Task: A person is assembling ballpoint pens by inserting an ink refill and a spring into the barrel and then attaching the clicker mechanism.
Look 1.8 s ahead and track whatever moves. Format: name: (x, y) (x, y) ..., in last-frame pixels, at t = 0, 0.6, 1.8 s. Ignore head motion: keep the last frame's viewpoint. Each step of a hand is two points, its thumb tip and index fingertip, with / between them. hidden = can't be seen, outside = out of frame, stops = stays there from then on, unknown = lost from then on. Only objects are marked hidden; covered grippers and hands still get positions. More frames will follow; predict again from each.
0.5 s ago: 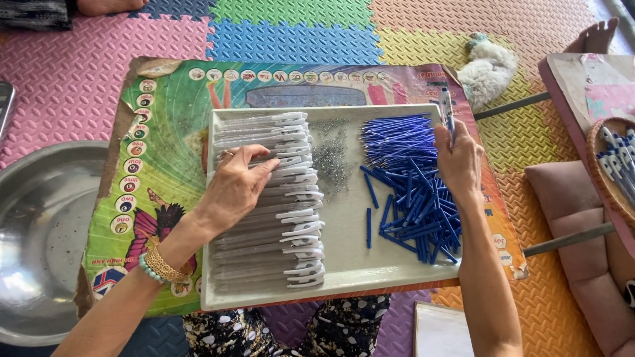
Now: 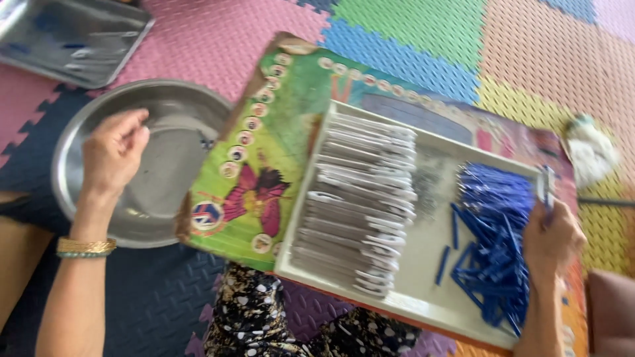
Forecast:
assembled blue and white pen: (547, 190) (571, 221) (555, 183)
small bunch of assembled pens: (207, 142) (209, 163) (127, 112)
left hand: (143, 129)/(147, 113) (219, 181)/(201, 167) (131, 148)/(124, 115)
right hand: (544, 198)/(540, 218) (558, 221)/(558, 219) (541, 181)/(542, 185)

